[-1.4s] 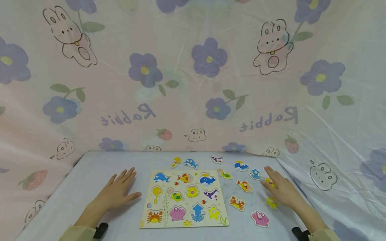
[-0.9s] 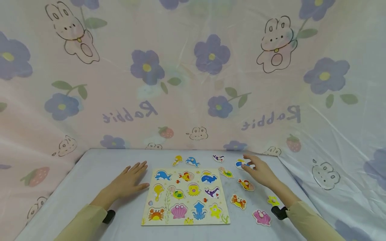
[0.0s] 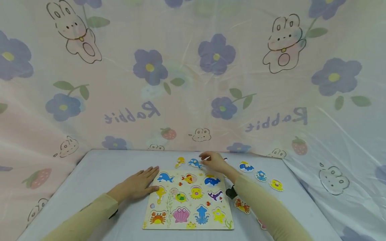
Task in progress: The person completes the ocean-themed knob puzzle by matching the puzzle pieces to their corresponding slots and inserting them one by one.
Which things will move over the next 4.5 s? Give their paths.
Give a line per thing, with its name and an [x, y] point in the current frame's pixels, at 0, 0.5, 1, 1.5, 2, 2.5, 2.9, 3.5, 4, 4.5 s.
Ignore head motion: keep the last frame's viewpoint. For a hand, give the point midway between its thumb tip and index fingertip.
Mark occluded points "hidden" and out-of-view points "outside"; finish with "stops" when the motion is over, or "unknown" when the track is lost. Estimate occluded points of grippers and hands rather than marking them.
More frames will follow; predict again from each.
light blue dolphin puzzle piece: [194, 163] [193, 162] [193, 163] [194, 161] [186, 161] [170, 171] [165, 176] stops
right hand: [202, 160] [194, 162] [195, 163] [195, 160] [187, 160] [171, 171] [166, 176] [164, 177] [164, 177] [165, 174]

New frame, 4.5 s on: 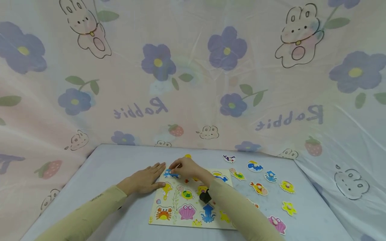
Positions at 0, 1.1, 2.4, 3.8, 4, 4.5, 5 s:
red and yellow fish puzzle piece: [259, 189] hidden [259, 188] [243, 179] [233, 175] [211, 171] [195, 175]
right hand: [172, 171] [214, 157] [259, 188] [243, 179] [234, 175] [211, 172] [196, 176]

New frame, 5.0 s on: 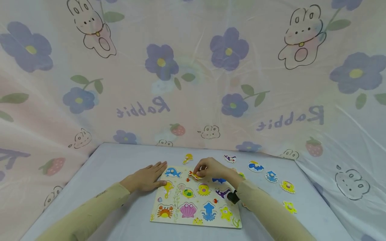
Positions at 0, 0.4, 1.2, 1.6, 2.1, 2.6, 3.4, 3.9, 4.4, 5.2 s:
right hand: [197, 175] [197, 175] [196, 176] [196, 175] [206, 170] [231, 164] [261, 165] [258, 167] stops

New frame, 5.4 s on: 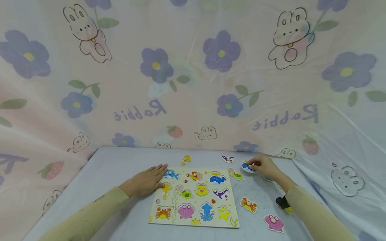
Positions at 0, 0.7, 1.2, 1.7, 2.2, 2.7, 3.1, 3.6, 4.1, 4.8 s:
dark blue whale puzzle piece: [249, 166] [233, 173] [221, 177] [215, 178] stops
right hand: [251, 167] [236, 172] [225, 176] [219, 177] [218, 179] [218, 179] [218, 178] [211, 169] [197, 162] [186, 160]

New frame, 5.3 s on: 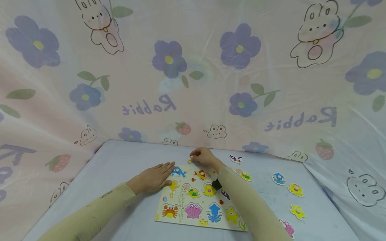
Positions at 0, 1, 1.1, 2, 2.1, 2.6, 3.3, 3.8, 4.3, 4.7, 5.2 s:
yellow seahorse puzzle piece: [192, 159] [192, 160] [192, 160] [175, 186] [174, 189] [171, 192] [172, 191] stops
right hand: [192, 159] [193, 157] [192, 158] [176, 183] [175, 185] [170, 190] [170, 190] [179, 183] [214, 168] [237, 164] [247, 172]

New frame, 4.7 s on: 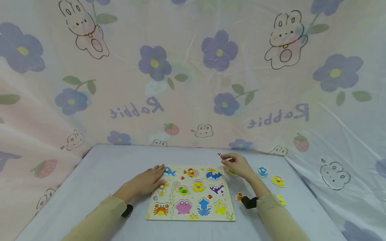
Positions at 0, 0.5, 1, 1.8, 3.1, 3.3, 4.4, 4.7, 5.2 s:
green and yellow turtle puzzle piece: [231, 172] [231, 172] [230, 170] [230, 170] [194, 183] [188, 184] [183, 188] stops
right hand: [223, 161] [233, 167] [232, 172] [232, 169] [192, 181] [187, 184] [180, 189] stops

